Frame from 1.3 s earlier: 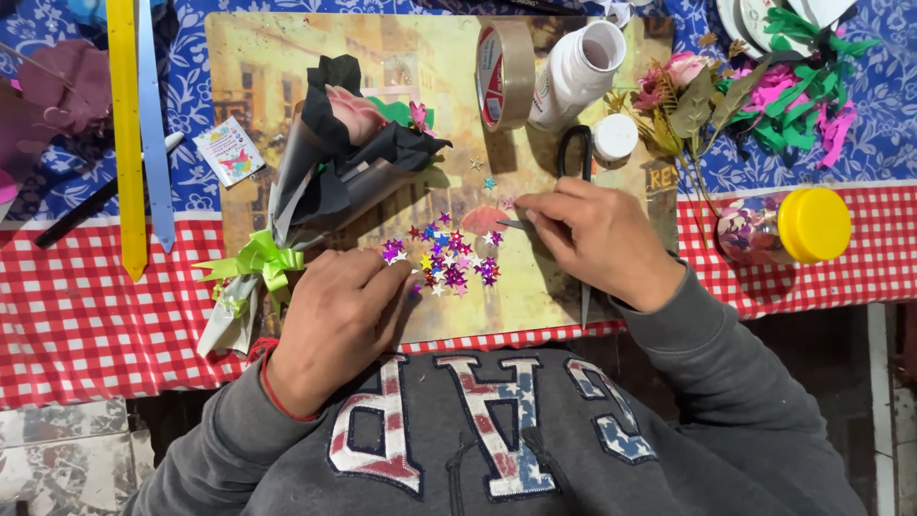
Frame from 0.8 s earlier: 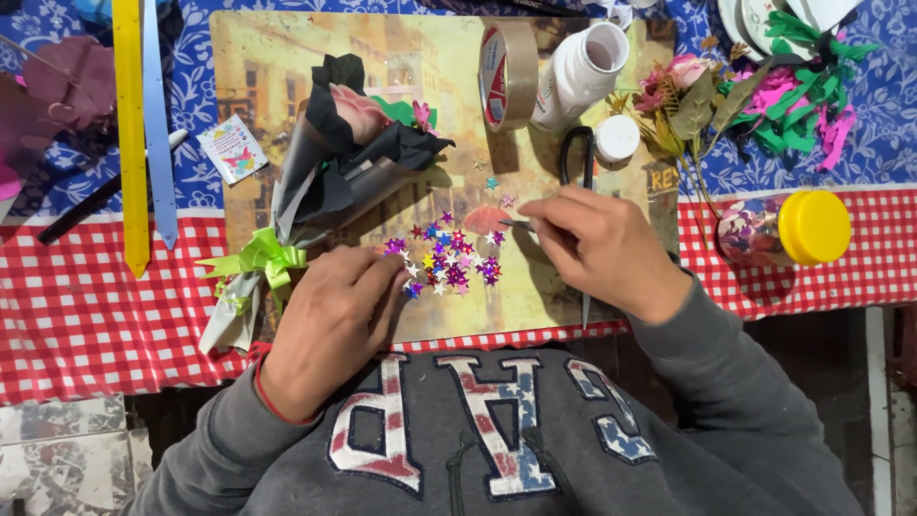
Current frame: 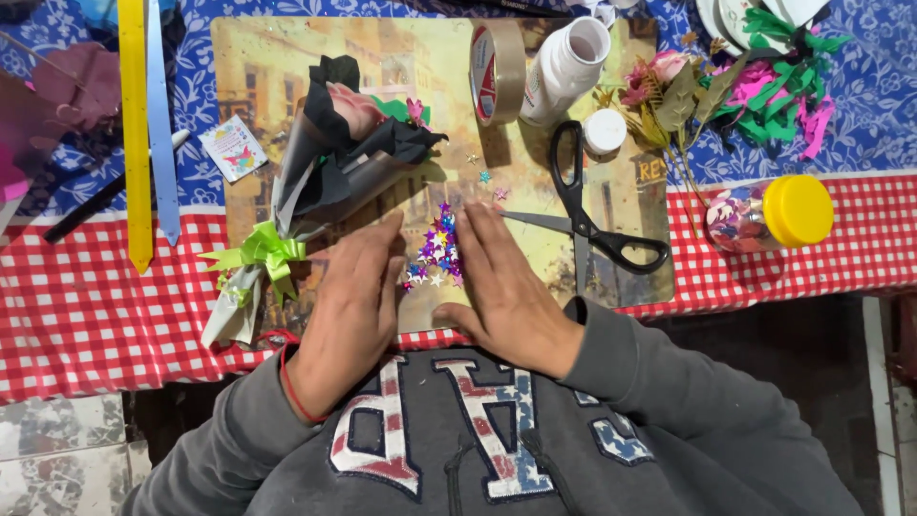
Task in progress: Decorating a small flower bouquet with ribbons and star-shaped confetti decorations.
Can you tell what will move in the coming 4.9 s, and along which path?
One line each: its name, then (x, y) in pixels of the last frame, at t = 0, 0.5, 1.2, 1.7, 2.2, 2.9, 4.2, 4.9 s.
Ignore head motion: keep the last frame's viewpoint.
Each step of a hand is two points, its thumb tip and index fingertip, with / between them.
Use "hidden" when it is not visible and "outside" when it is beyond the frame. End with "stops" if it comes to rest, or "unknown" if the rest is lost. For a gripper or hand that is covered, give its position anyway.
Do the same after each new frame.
pile of star-shaped confetti: (437, 252) (449, 270) (480, 259) stops
roll of brown packing tape: (497, 72) (497, 72) (497, 72) (497, 72) (497, 72) (497, 72) (493, 106) (495, 104)
open white plastic bottle: (565, 72) (565, 72) (565, 72) (565, 72) (565, 72) (571, 51) stops
left hand: (398, 264)/(397, 213) (373, 287)/(368, 255) (390, 287)/(389, 256) (398, 274)/(396, 243) (399, 273)/(400, 240) (405, 277)/(401, 248) (417, 292)/(415, 265) (411, 293)/(410, 265)
right hand: (439, 307)/(462, 213) (477, 303)/(424, 262) (535, 188)/(519, 166) (586, 33)/(582, 18) (606, 35)/(592, 21) (579, 68)/outside (511, 139)/(509, 125) (549, 129)/(559, 118)

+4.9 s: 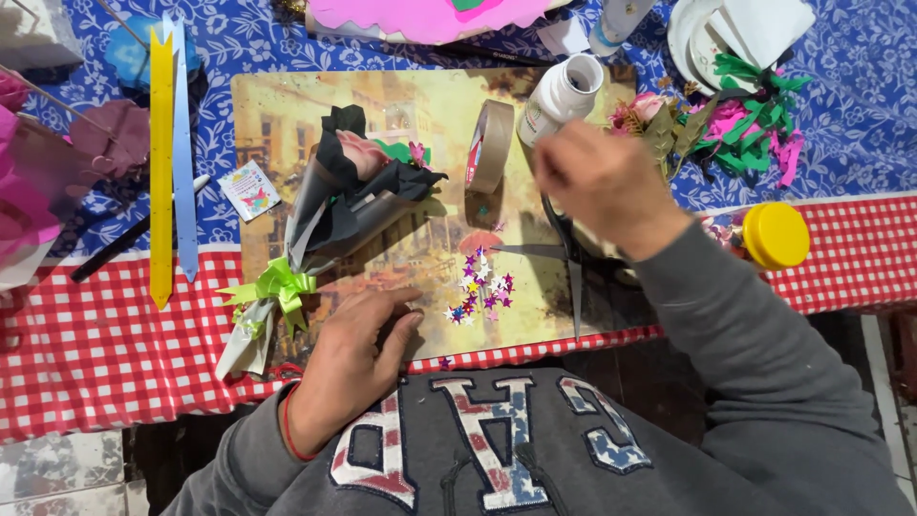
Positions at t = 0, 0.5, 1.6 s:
left hand: (416, 320)/(414, 294) (423, 333)/(423, 314) (481, 327)/(483, 261)
right hand: (540, 166)/(548, 156) (597, 80)/(583, 78) (503, 324)/(519, 250)

